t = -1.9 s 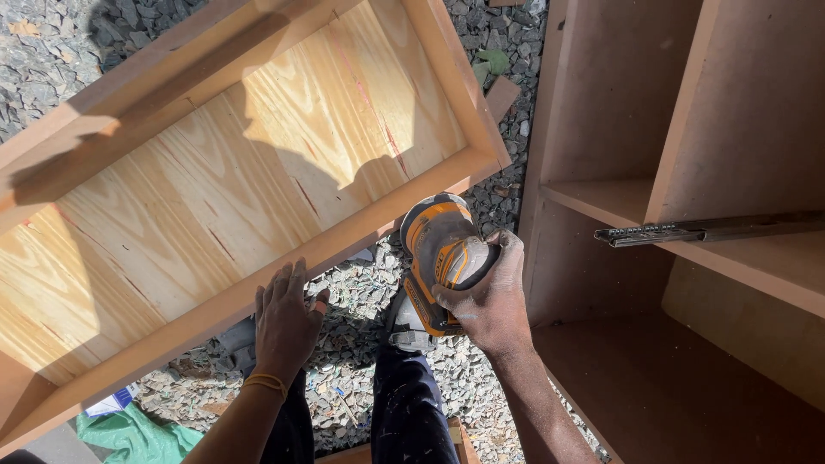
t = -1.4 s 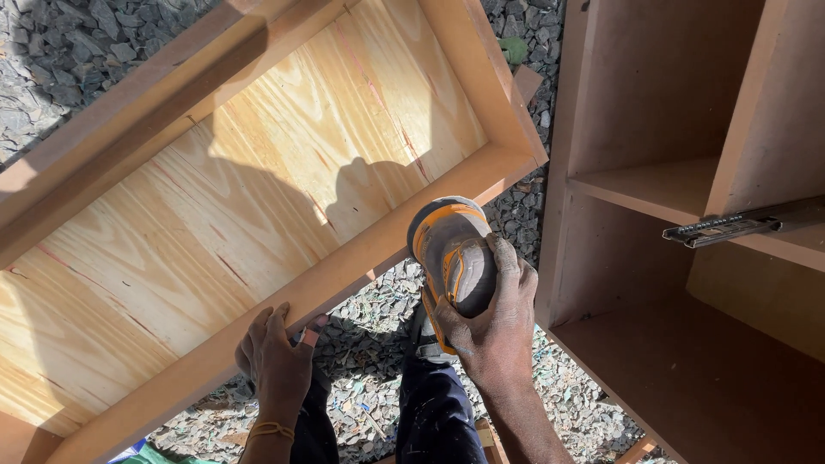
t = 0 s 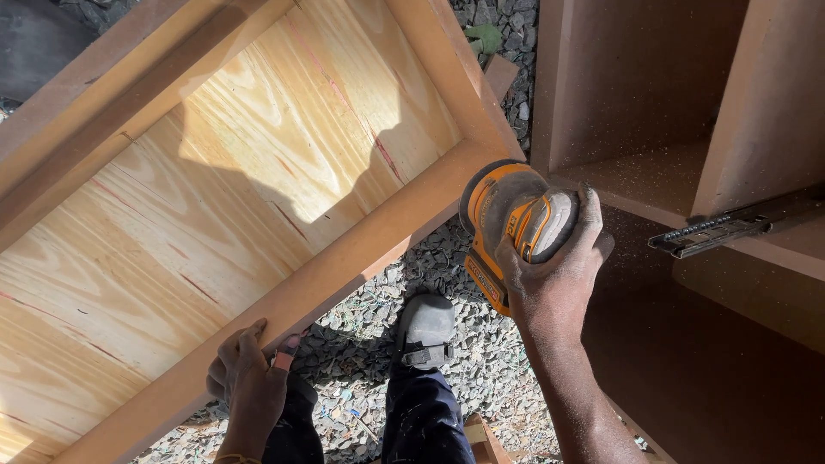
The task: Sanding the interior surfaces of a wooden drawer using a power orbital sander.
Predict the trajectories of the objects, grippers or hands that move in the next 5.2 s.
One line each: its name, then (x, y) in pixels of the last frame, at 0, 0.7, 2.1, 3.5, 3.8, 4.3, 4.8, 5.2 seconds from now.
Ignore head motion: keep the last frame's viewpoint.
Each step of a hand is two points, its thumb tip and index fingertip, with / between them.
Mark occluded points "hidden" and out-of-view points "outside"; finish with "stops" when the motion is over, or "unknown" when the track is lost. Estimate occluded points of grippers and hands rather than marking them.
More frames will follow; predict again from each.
orange and black orbital sander: (516, 226) (414, 305) (404, 204) (454, 252) (502, 214) (420, 286) (487, 252) (444, 276)
left hand: (293, 342)/(266, 325) (277, 337)/(268, 322) (271, 342)/(262, 321) (278, 339)/(265, 324) (276, 338)/(264, 324) (280, 338)/(265, 324) (288, 339)/(267, 322) (288, 339)/(267, 324)
right hand: (510, 247)/(589, 187) (423, 321)/(461, 305) (402, 253)/(420, 134) (441, 288)/(512, 220) (495, 245)/(581, 179) (410, 314)/(490, 286) (492, 265)/(533, 260) (438, 306)/(513, 260)

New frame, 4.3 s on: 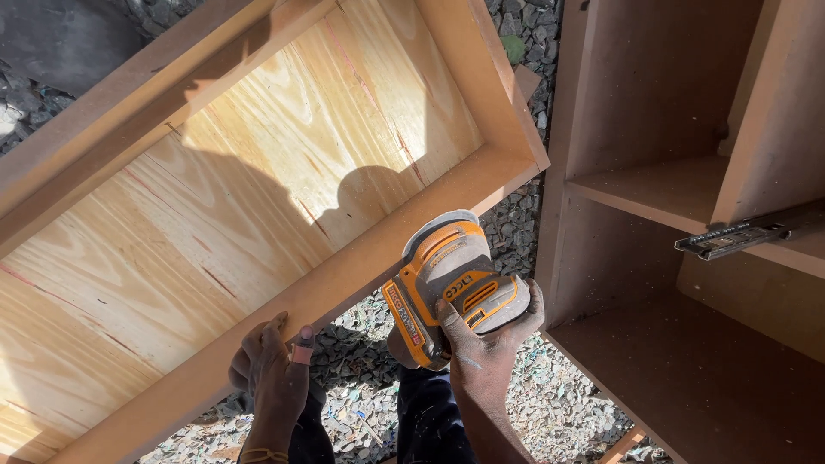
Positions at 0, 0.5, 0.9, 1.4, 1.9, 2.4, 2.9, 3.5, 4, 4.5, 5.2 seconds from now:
orange and black orbital sander: (454, 281) (516, 250) (479, 271) (461, 290) (417, 300) (442, 279) (381, 323) (444, 297) (344, 366) (389, 323) (432, 295)
left hand: (307, 331)/(288, 318) (313, 333)/(289, 316) (312, 333)/(289, 319) (313, 333)/(288, 318) (314, 332)/(288, 318) (313, 333)/(287, 317) (253, 339)/(268, 311) (279, 342)/(283, 326) (263, 360)/(270, 336) (269, 364)/(280, 334) (272, 373)/(269, 347)
right hand: (446, 307)/(520, 282) (523, 262)/(561, 259) (474, 299)/(545, 257) (458, 324)/(521, 286) (384, 330)/(462, 289) (428, 319)/(495, 262) (352, 373)/(412, 309) (431, 330)/(492, 263) (316, 409)/(370, 346) (366, 353)/(429, 284) (407, 313)/(469, 228)

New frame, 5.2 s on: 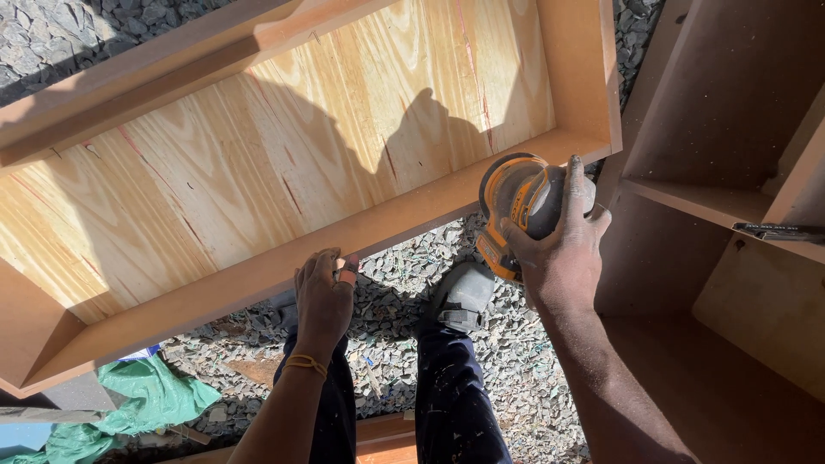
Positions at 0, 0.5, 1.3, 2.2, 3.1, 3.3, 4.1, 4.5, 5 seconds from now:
orange and black orbital sander: (528, 204) (415, 215) (389, 237) (600, 200) (532, 237) (507, 238) (319, 297) (343, 298) (269, 334)
left hand: (344, 267)/(341, 249) (295, 254)/(309, 254) (402, 252)/(372, 234) (579, 223)/(515, 217) (503, 242)/(501, 253) (462, 255)/(491, 262) (299, 320)/(332, 320) (323, 320)/(358, 319) (256, 356)/(292, 357)
right hand: (501, 217)/(578, 150) (398, 243)/(414, 161) (391, 278)/(423, 245) (571, 218)/(628, 223) (525, 254)/(586, 237) (494, 260)/(558, 216) (268, 349)/(322, 286) (295, 338)/(360, 278) (213, 392)/(253, 328)

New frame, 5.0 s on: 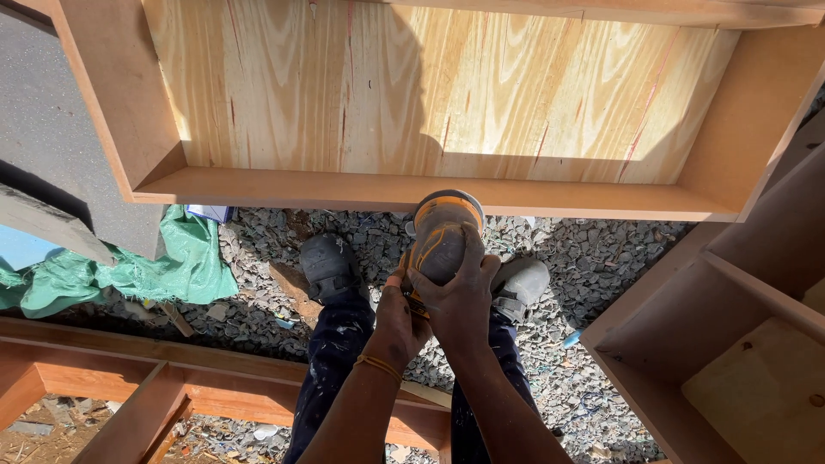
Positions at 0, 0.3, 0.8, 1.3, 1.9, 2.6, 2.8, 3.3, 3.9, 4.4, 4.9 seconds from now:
orange and black orbital sander: (443, 241) (401, 244) (485, 229) (527, 230) (391, 237) (272, 205) (311, 206) (498, 222) (682, 240) (607, 208) (341, 190)
left hand: (406, 257)/(411, 275) (367, 277)/(354, 275) (491, 248)/(472, 225) (539, 253)/(515, 235) (393, 258)/(385, 243) (251, 233)/(256, 220) (299, 223)/(301, 210) (515, 230)/(493, 218) (703, 263)/(658, 243) (615, 234)/(589, 213) (341, 233)/(337, 209)
right hand: (411, 265)/(469, 226) (368, 273)/(419, 228) (477, 254)/(527, 215) (529, 256)/(571, 224) (395, 267)/(416, 229) (267, 234)/(286, 197) (306, 224)/(332, 188) (494, 244)/(533, 207) (685, 262)/(732, 235) (591, 217)/(643, 151) (324, 211)/(363, 130)

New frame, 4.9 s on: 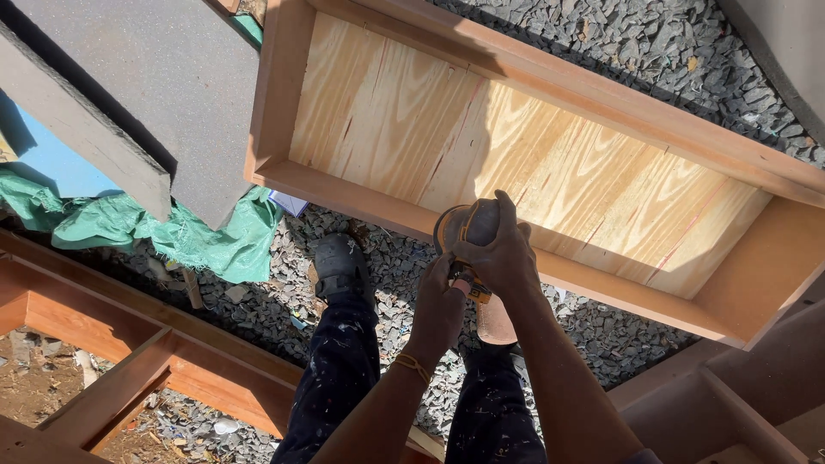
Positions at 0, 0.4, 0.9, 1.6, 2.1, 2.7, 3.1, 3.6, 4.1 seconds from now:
orange and black orbital sander: (469, 235) (306, 204) (367, 230) (391, 250) (427, 278) (370, 236) (317, 214) (210, 171) (239, 201)
left hand: (463, 270)/(453, 247) (312, 258)/(296, 234) (359, 279)/(359, 251) (383, 268)/(370, 254) (441, 307)/(390, 278) (363, 261)/(346, 251) (305, 232)/(298, 228) (193, 181)/(201, 194) (229, 218)/(227, 225)
right hand: (454, 247)/(500, 192) (279, 231)/(327, 177) (332, 253)/(400, 219) (395, 264)/(417, 260) (420, 314)/(455, 303) (355, 270)/(384, 238) (292, 237)/(324, 208) (173, 198)/(213, 171) (209, 234)/(246, 204)

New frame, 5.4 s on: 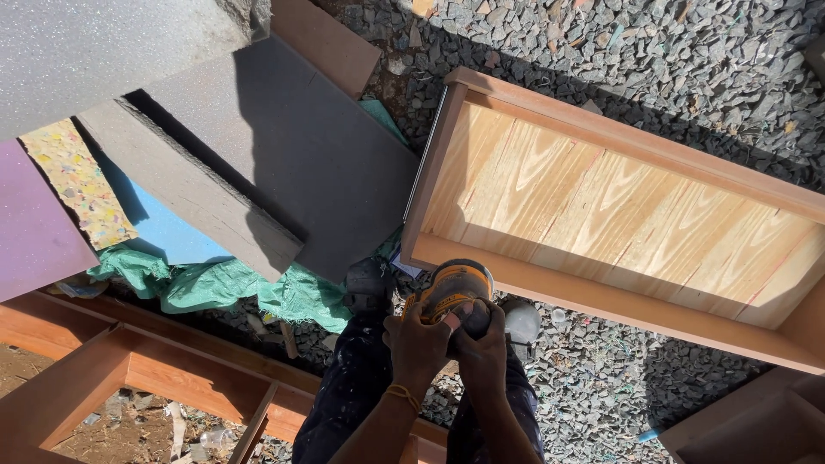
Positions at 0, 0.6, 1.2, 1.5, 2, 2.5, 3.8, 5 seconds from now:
orange and black orbital sander: (458, 296) (458, 291) (420, 270) (458, 298) (537, 315) (475, 299) (617, 303) (462, 294)
left hand: (467, 311)/(429, 303) (471, 302)/(433, 300) (405, 289)/(390, 279) (453, 315)/(430, 303) (544, 340)/(513, 318) (475, 320)/(446, 303) (610, 351)/(588, 302) (424, 314)/(446, 288)
right hand: (455, 324)/(472, 306) (458, 317)/(473, 301) (412, 279)/(430, 276) (459, 311)/(474, 301) (534, 328)/(550, 325) (470, 310)/(487, 301) (626, 280)/(642, 289) (473, 318)/(461, 313)

